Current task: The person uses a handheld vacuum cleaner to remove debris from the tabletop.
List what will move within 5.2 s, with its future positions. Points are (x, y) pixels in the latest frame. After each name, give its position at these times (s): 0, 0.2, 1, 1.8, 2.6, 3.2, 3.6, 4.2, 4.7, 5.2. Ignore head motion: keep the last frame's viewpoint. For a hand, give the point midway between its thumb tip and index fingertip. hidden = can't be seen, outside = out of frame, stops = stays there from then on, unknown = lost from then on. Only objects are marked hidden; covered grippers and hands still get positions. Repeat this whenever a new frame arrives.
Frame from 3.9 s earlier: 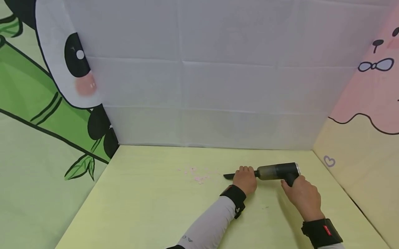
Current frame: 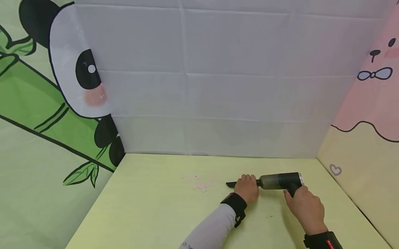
black handheld vacuum cleaner: (280, 182) (280, 181) (276, 179) (275, 182) (274, 184) (275, 184) (272, 183) (270, 181) (274, 192) (274, 189)
left hand: (248, 184) (248, 184) (244, 181) (243, 185) (242, 188) (243, 189) (241, 187) (239, 184) (240, 193) (240, 189)
right hand: (286, 196) (286, 196) (281, 193) (282, 196) (281, 197) (281, 198) (279, 196) (276, 196) (279, 208) (278, 205)

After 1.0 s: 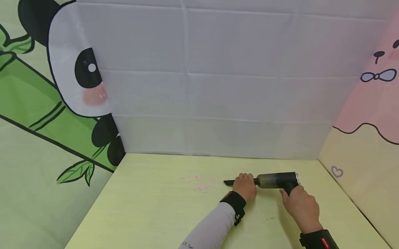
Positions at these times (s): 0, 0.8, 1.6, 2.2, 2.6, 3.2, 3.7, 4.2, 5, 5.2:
black handheld vacuum cleaner: (277, 181) (276, 183) (276, 186) (276, 186) (274, 185) (271, 182) (275, 194) (275, 191) (270, 185) (277, 185)
left hand: (245, 182) (244, 186) (243, 189) (244, 190) (242, 188) (240, 185) (241, 194) (241, 190) (238, 185) (244, 186)
right hand: (282, 195) (283, 198) (283, 200) (283, 200) (280, 198) (277, 198) (281, 211) (280, 208) (273, 200) (281, 201)

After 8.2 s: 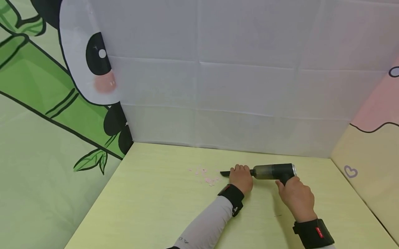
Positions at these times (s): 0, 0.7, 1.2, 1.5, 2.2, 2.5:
black handheld vacuum cleaner: (274, 172) (272, 172) (273, 179) (276, 189) (273, 191) (273, 191)
left hand: (241, 174) (239, 176) (239, 181) (240, 187) (237, 190) (237, 190)
right hand: (278, 187) (277, 187) (278, 195) (279, 206) (276, 211) (276, 210)

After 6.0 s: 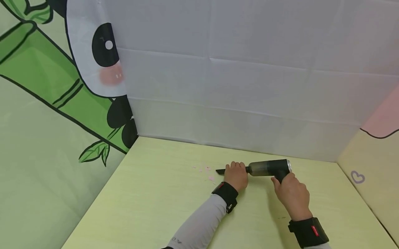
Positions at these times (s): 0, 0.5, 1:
black handheld vacuum cleaner: (269, 168) (264, 169) (263, 175)
left hand: (237, 171) (232, 172) (231, 177)
right hand: (274, 183) (269, 184) (268, 191)

